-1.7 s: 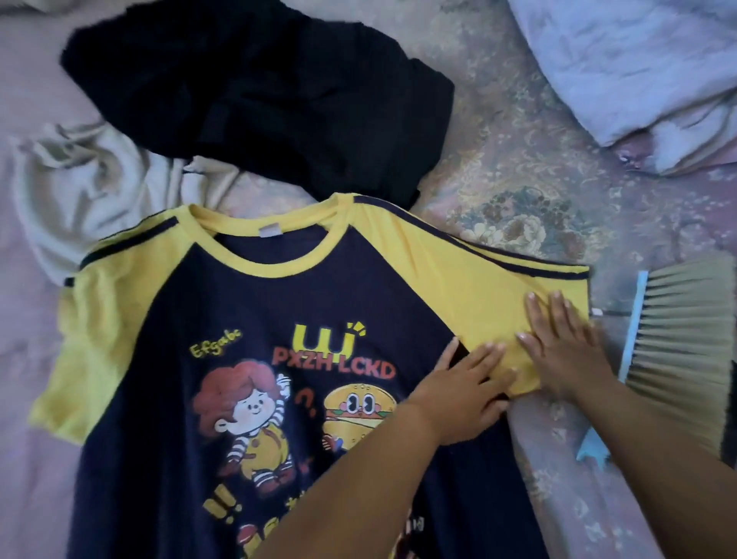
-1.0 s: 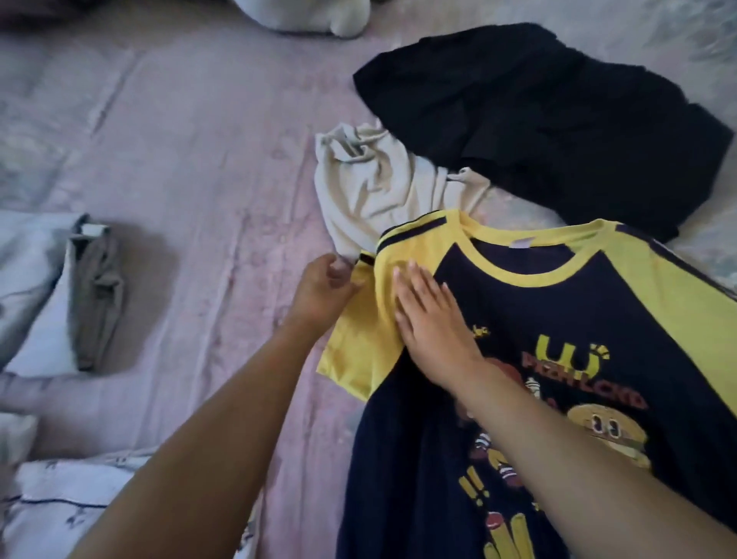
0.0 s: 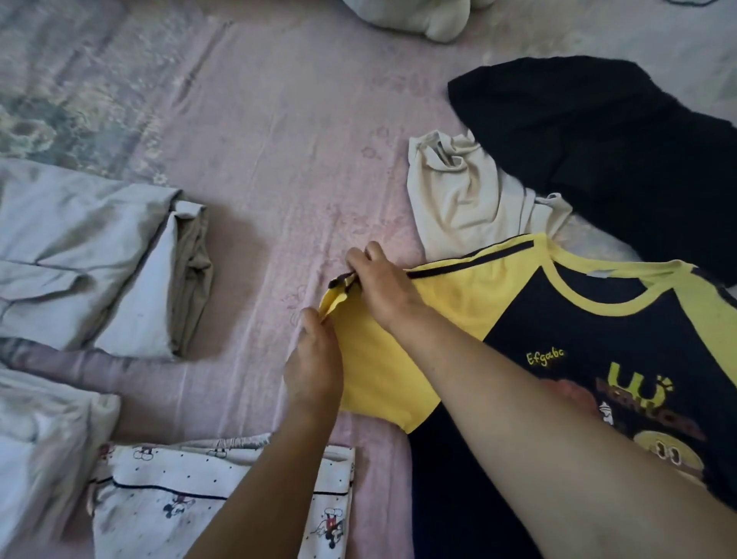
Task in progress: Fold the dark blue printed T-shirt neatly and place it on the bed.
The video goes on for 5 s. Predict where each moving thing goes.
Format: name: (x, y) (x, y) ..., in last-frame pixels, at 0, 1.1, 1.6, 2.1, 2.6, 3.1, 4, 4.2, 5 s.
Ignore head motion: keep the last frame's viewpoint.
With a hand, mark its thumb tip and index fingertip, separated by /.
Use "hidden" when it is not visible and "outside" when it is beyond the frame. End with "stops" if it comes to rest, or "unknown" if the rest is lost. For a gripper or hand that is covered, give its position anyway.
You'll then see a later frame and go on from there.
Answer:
dark blue printed T-shirt with yellow sleeves: (610, 461) (618, 507) (604, 498) (628, 547) outside outside outside outside (606, 532)
left hand: (320, 323)/(316, 324) outside outside outside outside outside outside outside outside/(551, 546)
right hand: (363, 286)/(346, 264) outside outside outside outside unknown

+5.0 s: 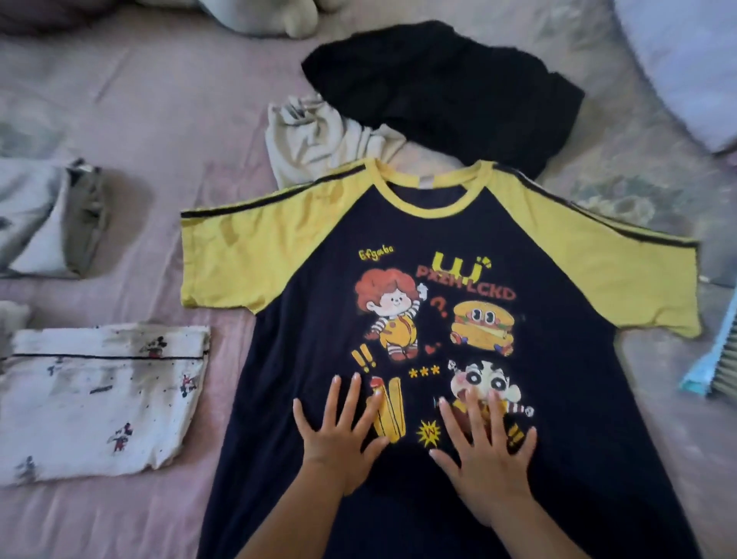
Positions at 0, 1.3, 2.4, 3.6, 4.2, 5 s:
dark blue printed T-shirt with yellow sleeves: (426, 371) (394, 356) (417, 365) (403, 352) (409, 357) (403, 366)
left hand: (389, 434)/(380, 388) (213, 230)/(236, 225) (326, 276)/(353, 254) (308, 193)/(302, 191) (310, 192)/(307, 180) (244, 403)/(249, 409)
right hand: (434, 436)/(444, 403) (234, 402)/(267, 374) (335, 359)/(352, 364) (356, 260)/(354, 262) (353, 268)/(370, 267) (214, 456)/(223, 459)

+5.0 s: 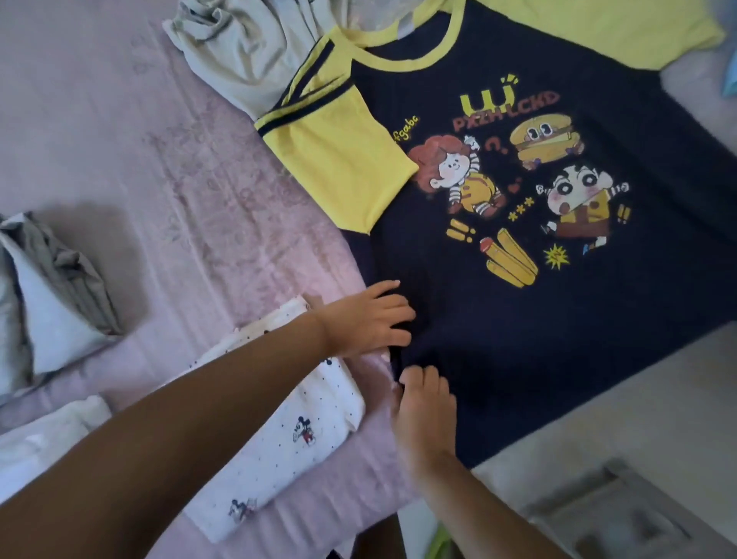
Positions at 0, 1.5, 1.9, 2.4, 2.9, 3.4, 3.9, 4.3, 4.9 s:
dark blue printed T-shirt with yellow sleeves: (516, 213) (533, 223) (525, 219) (526, 227) (532, 230) (528, 222) (525, 219) (520, 210) (515, 193)
left hand: (382, 340)/(392, 341) (399, 262)/(389, 236) (332, 238)/(361, 193) (326, 218)/(341, 186) (428, 295)/(419, 290) (439, 315)/(411, 295) (362, 216)/(342, 178) (378, 168)/(367, 132) (476, 141)/(459, 118)
right hand: (391, 394)/(403, 390) (517, 462)/(515, 476) (544, 443)/(532, 452) (530, 482)/(528, 490) (586, 486)/(553, 474) (541, 467)/(525, 495) (423, 374)/(433, 336) (419, 372)/(431, 331) (526, 182)/(530, 156)

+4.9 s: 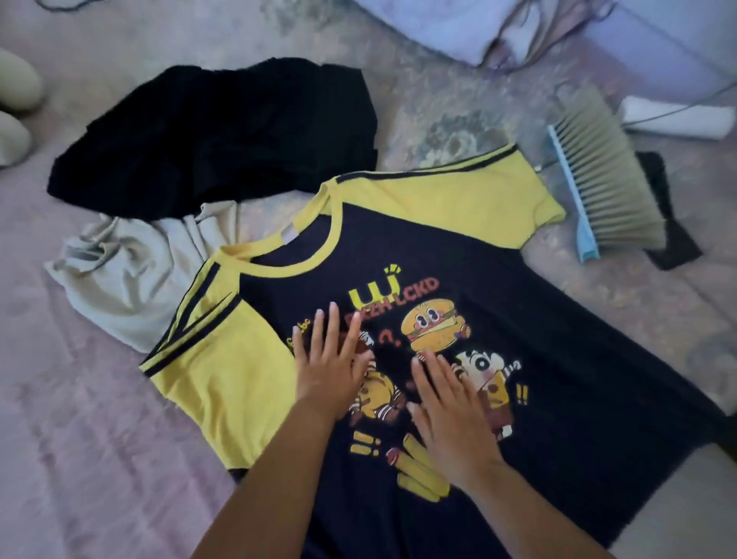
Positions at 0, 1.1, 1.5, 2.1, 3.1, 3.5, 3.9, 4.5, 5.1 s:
dark blue printed T-shirt with yellow sleeves: (409, 398) (424, 366) (418, 389) (422, 382) (425, 394) (426, 402) (444, 401) (451, 386) (450, 389)
left hand: (363, 348)/(348, 314) (338, 248)/(352, 244) (378, 221)/(350, 238) (389, 182)/(387, 189) (431, 258)/(417, 230) (573, 356)/(574, 331) (555, 377)/(605, 374) (574, 386)/(574, 362) (572, 341)/(561, 328)
right hand: (413, 395)/(418, 353) (402, 272)/(397, 253) (453, 330)/(450, 278) (489, 309)/(479, 273) (555, 349)/(566, 335) (628, 376)/(649, 377) (682, 487)/(675, 456) (682, 454)/(710, 464) outside/(724, 491)

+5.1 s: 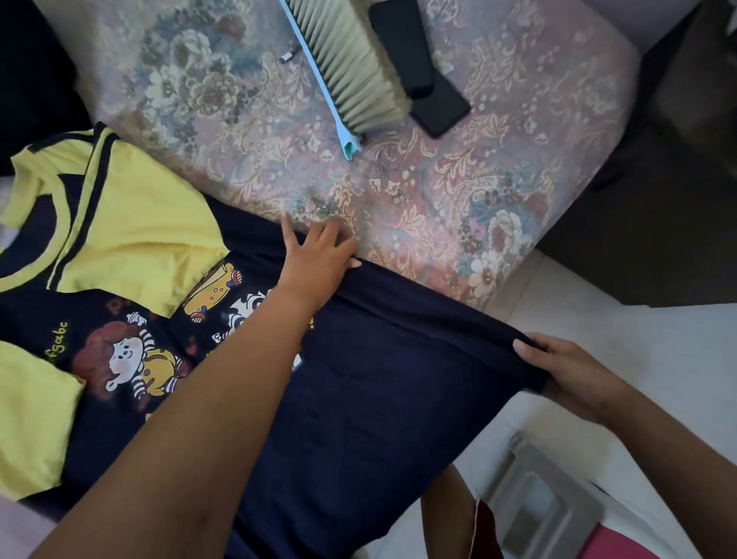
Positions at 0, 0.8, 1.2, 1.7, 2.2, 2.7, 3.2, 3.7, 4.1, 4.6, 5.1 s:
dark blue printed T-shirt with yellow sleeves: (207, 352) (195, 365) (221, 374) (199, 369) hidden hidden hidden (218, 370) (211, 369) (216, 371) (208, 373)
left hand: (348, 252)/(344, 241) (276, 289)/(296, 279) (239, 288)/(235, 253) (160, 291)/(146, 221) unknown
right hand: (510, 346)/(494, 345) (510, 353)/(509, 360) (494, 372)/(494, 351) (495, 371)/(486, 337) unknown

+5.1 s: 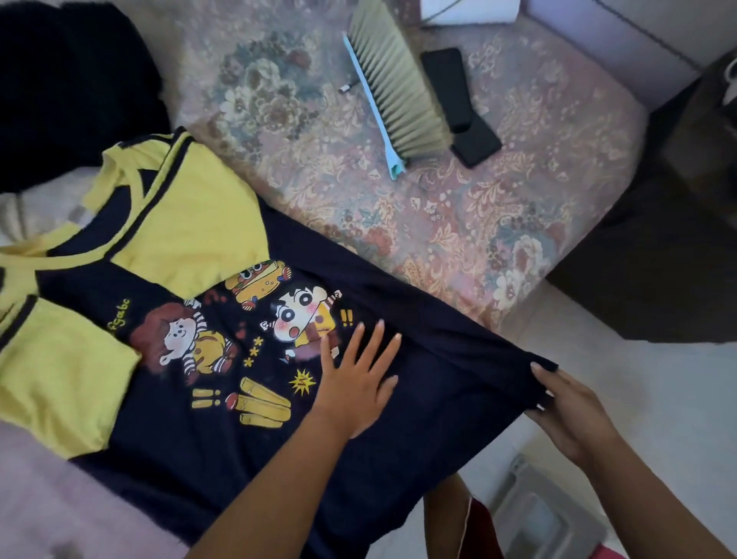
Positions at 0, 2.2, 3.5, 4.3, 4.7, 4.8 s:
dark blue printed T-shirt with yellow sleeves: (256, 355) (235, 415) (176, 302) (166, 304) stops
left hand: (394, 370)/(394, 331) outside outside (187, 266)/(168, 243) stops
right hand: (532, 369)/(522, 358) (472, 312)/(472, 309) (166, 114)/(170, 112) (228, 226)/(217, 218) (206, 212)/(212, 209) (198, 207)/(205, 206)

